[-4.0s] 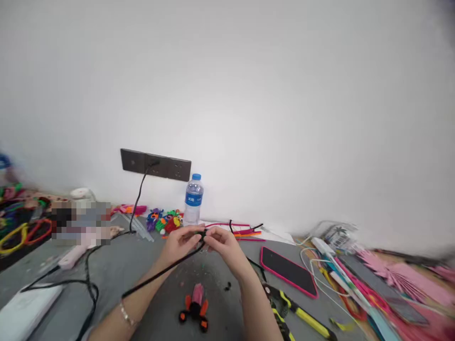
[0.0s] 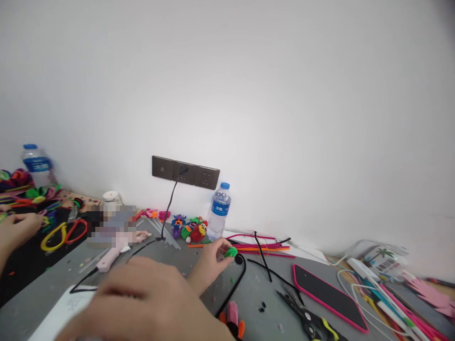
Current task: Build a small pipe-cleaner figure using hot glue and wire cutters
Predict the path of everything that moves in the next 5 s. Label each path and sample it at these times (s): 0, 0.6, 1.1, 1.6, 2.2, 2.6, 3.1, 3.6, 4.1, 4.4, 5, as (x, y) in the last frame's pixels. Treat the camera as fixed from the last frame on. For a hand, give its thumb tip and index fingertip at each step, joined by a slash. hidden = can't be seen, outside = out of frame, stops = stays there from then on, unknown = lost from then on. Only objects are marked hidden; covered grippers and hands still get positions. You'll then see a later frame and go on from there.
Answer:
green pipe-cleaner piece: (232, 252) (230, 250) (227, 248) (222, 241) (218, 234) stops
pink hot glue gun: (115, 253) (124, 239) (134, 221) (238, 237) (252, 251) (250, 252) (253, 252) (254, 253) (250, 254) (252, 254) (254, 253)
left hand: (233, 258)/(234, 252) (228, 254)/(234, 249) (226, 252)/(233, 249) (225, 244)/(223, 237) (221, 238)/(218, 231) stops
right hand: (107, 309)/(70, 316) (91, 267)/(104, 258) (129, 250)/(130, 235) (238, 260)/(226, 250) (251, 261)/(242, 271) (250, 263)/(240, 272) (252, 262)/(242, 271) (251, 261)/(243, 272) (248, 265)/(244, 278) (250, 263)/(245, 278) (252, 261)/(249, 278)

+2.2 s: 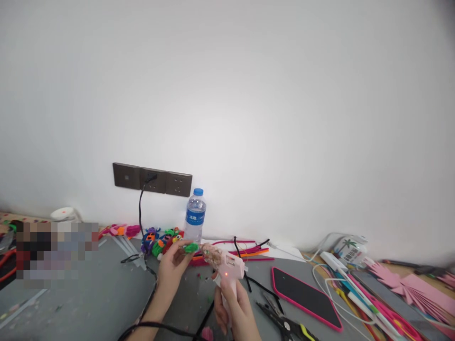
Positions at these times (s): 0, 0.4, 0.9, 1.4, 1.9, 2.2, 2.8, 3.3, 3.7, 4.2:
right hand: (223, 278)/(215, 290) (222, 280)/(214, 291) (224, 279)/(216, 290) (224, 277)/(217, 291) (221, 283)/(219, 298) (222, 281)/(219, 297) (224, 278)/(223, 297) (220, 283)/(218, 299) (219, 283)/(216, 297) (220, 282)/(218, 295)

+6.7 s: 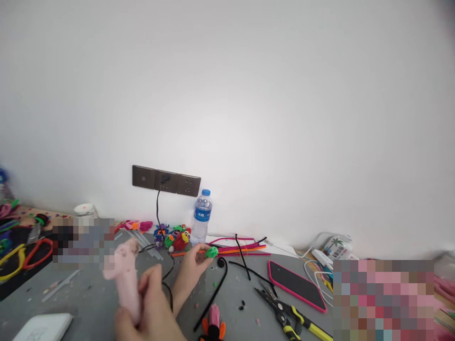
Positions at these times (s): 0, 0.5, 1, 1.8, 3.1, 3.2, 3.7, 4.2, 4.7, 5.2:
black pipe cleaner with coiled end: (215, 293) (215, 293) (215, 293) (221, 282) (216, 285) (217, 283) (216, 283) (214, 278) (216, 284) (211, 285)
pink hot glue gun: (125, 270) (89, 280) (116, 278) (116, 278) (116, 278) (116, 278) (116, 278) (116, 278) (116, 278) hidden
right hand: (123, 316)/(138, 297) (88, 317)/(105, 275) unknown

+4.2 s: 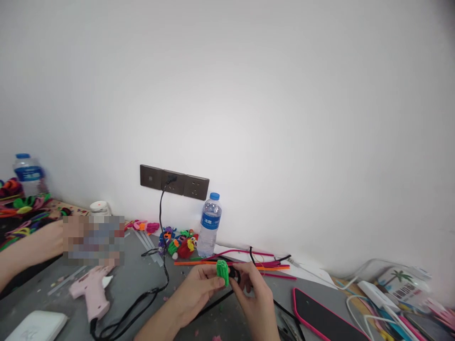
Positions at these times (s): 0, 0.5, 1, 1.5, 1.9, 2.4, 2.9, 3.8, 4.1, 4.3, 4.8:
black pipe cleaner with coiled end: (216, 302) (218, 312) (212, 311) (214, 298) (216, 301) (214, 297) (215, 301) (211, 302) (212, 301) (212, 310) (211, 310)

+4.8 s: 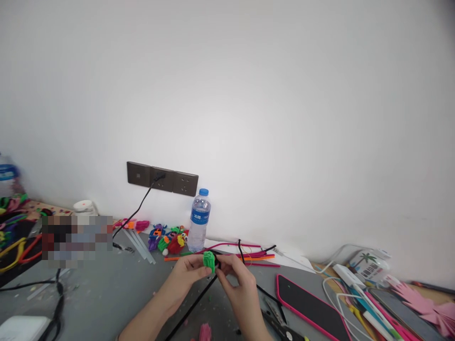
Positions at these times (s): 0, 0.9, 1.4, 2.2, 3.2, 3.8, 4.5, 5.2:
black pipe cleaner with coiled end: (198, 300) (199, 294) (199, 294) (198, 309) (208, 306) (208, 312) (203, 309) (213, 305)
right hand: (221, 268)/(215, 261) (223, 269)/(216, 261) (225, 265)/(222, 259) (221, 270)/(216, 262) (239, 255)/(234, 252) (222, 266)/(217, 257) (219, 271)/(214, 260) (225, 263)/(224, 258)

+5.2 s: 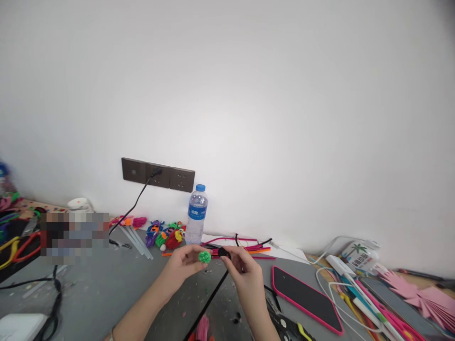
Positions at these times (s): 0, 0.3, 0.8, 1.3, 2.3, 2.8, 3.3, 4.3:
black pipe cleaner with coiled end: (211, 297) (212, 298) (198, 302) (204, 305) (194, 285) (196, 287) (198, 300) (196, 298)
left hand: (211, 264)/(209, 256) (210, 262)/(206, 254) (210, 263)/(210, 257) (212, 266)/(212, 259) (212, 272)/(217, 263) (210, 265)/(212, 259) (213, 271)/(215, 264) (211, 268)/(212, 262)
right hand: (222, 257)/(222, 252) (222, 256)/(222, 252) (219, 262)/(216, 256) (217, 263)/(213, 254) (216, 266)/(210, 256) (217, 263)/(215, 256) (216, 265)/(213, 258) (218, 263)/(218, 259)

